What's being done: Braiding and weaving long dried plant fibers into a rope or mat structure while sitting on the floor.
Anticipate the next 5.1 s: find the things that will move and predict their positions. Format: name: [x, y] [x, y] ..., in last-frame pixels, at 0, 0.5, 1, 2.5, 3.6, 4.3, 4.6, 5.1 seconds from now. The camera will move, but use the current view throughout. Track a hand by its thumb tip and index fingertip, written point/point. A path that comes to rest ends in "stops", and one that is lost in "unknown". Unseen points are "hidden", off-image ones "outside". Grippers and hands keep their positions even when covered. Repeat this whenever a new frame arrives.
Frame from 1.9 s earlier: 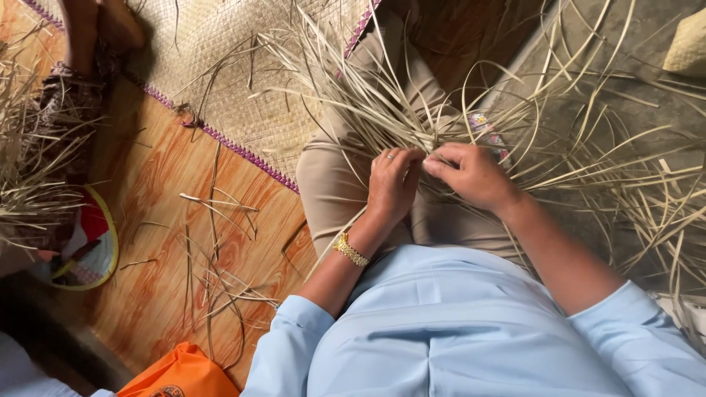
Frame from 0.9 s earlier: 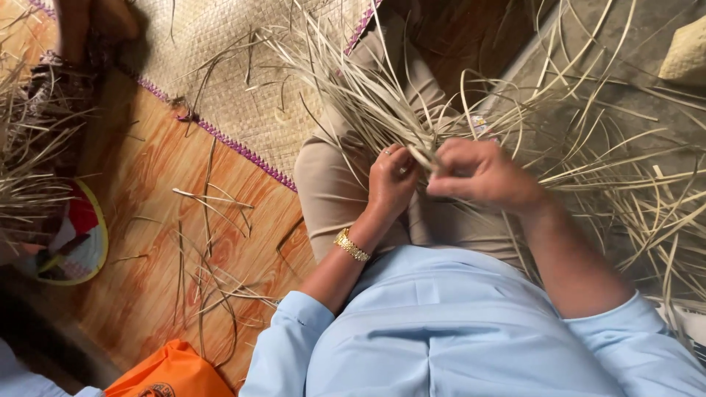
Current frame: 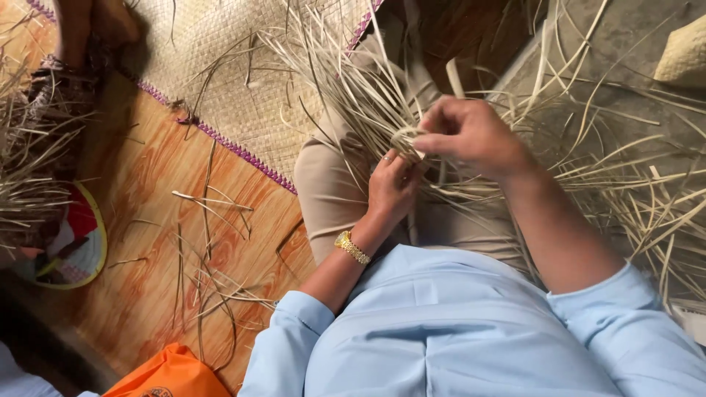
left hand: [427, 167]/[414, 172] [419, 165]/[415, 165] [417, 160]/[411, 163] [419, 144]/[413, 143] [405, 165]/[405, 165] [336, 162]/[334, 157] [276, 135]/[289, 125] [427, 156]/[414, 159]
right hand: [412, 149]/[421, 133] [434, 184]/[448, 178] [441, 172]/[456, 186] [439, 188]/[443, 190] [421, 163]/[407, 112] [421, 160]/[409, 124] [431, 152]/[421, 118] [430, 161]/[434, 131]

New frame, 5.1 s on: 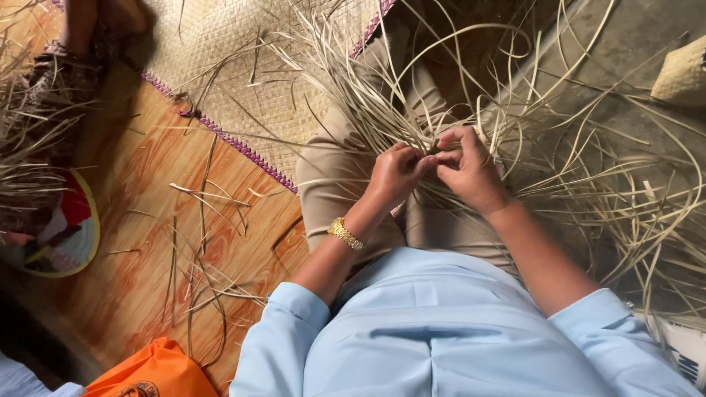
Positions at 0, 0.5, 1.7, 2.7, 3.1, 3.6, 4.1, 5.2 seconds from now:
partly woven bundle of dried plant fibers: [432, 152] [432, 151] [427, 150] [399, 141] [357, 126] [371, 115] [389, 142] [414, 160]
left hand: [433, 161]/[420, 163] [423, 152]/[420, 153] [429, 157]/[419, 160] [386, 140]/[381, 146] [337, 121]/[335, 131] [307, 109]/[307, 124] [374, 152]/[372, 148] [408, 164]/[399, 158]
right hand: [436, 167]/[442, 138] [436, 208]/[448, 181] [441, 160]/[445, 155] [416, 162]/[415, 114] [499, 148]/[472, 124] outside outside [540, 90]/[545, 80]

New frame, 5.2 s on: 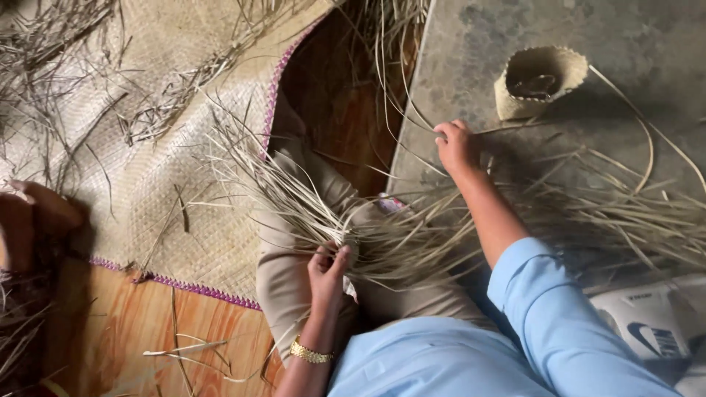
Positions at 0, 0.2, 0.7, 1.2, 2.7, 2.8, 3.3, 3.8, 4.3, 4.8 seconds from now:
partly woven bundle of dried plant fibers: [355, 240] [357, 236] [357, 227] [357, 209] stops
single long dried fiber strand: [417, 119] [412, 104] [426, 86] [294, 277] [277, 256] [271, 247] [322, 288] [271, 291] [312, 286] [317, 273]
left hand: [350, 247]/[342, 244] [359, 244]/[350, 242] [360, 235]/[355, 239] [331, 262]/[358, 250] [265, 257]/[266, 238] [275, 252]/[275, 236] [351, 264]/[354, 255] [148, 269]/[158, 263] [324, 258]/[324, 250] [350, 256]/[360, 260]
right hand: [437, 141]/[436, 132] [426, 130]/[427, 126] [442, 119]/[443, 115] [341, 268]/[331, 266] [454, 194]/[442, 175] [484, 188]/[470, 153] [382, 248]/[384, 261] [419, 243]/[415, 245] [379, 248]/[370, 242] [370, 223]/[360, 223]

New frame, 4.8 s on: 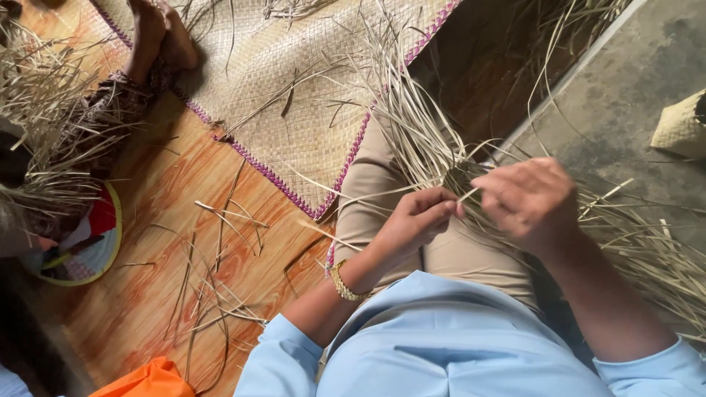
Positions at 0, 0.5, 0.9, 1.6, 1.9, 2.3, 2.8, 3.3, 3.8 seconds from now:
partly woven bundle of dried plant fibers: [458, 176] [458, 176] [458, 176] [458, 176] [448, 173] [448, 170] [451, 172] [445, 178] [445, 186]
single long dried fiber strand: [467, 195] [525, 168] [437, 189] [376, 158] [450, 168] [450, 164] hidden hidden hidden
left hand: [452, 207]/[460, 215] [407, 199]/[400, 206] [395, 175]/[392, 176] [283, 133]/[295, 125] [433, 177]/[435, 168] [438, 166]/[441, 168] [449, 176]/[446, 172] [429, 190]/[430, 185] [433, 194]/[430, 195]
right hand: [489, 186]/[480, 181] [602, 146]/[586, 144] [479, 209]/[473, 202] [469, 171]/[469, 169] [461, 172]/[462, 166] [455, 171]/[456, 165] [454, 172]/[453, 165] [488, 169]/[487, 163] [517, 171]/[517, 167]

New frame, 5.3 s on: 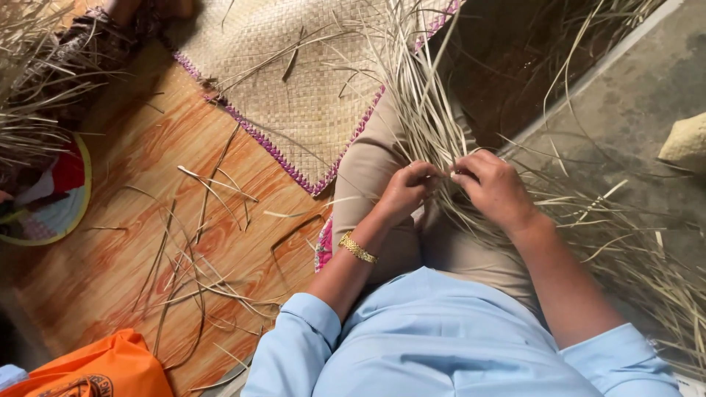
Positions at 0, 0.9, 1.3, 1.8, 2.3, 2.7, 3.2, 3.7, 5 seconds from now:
partly woven bundle of dried plant fibers: [445, 176] [454, 181] [458, 181] [452, 181] [452, 182] [455, 183] [458, 186] [451, 186] [449, 184]
left hand: [439, 184]/[441, 178] [449, 185]/[448, 175] [446, 187]/[446, 181] [445, 187]/[446, 179] [444, 183]/[445, 177] [444, 186]/[446, 177] [451, 195]/[451, 194] [445, 190]/[446, 186] [445, 191]/[444, 191]
right hand: [453, 181]/[456, 170] [453, 177]/[458, 171] [490, 176]/[492, 171] [446, 179]/[448, 173] [450, 196]/[452, 197] [458, 196]/[464, 210] [458, 182]/[458, 175] [449, 194]/[459, 188] [443, 173]/[463, 164]

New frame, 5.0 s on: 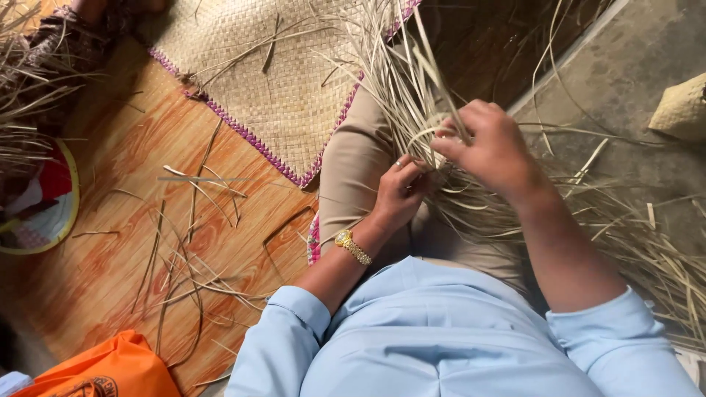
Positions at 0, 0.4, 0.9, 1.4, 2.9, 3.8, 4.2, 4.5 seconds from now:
right hand: [428, 157]/[448, 145] [430, 173]/[456, 171] [448, 177]/[460, 169] [442, 191]/[444, 190] [437, 194]/[448, 194] [448, 174]/[466, 156] [441, 174]/[452, 164] [436, 172]/[449, 169]

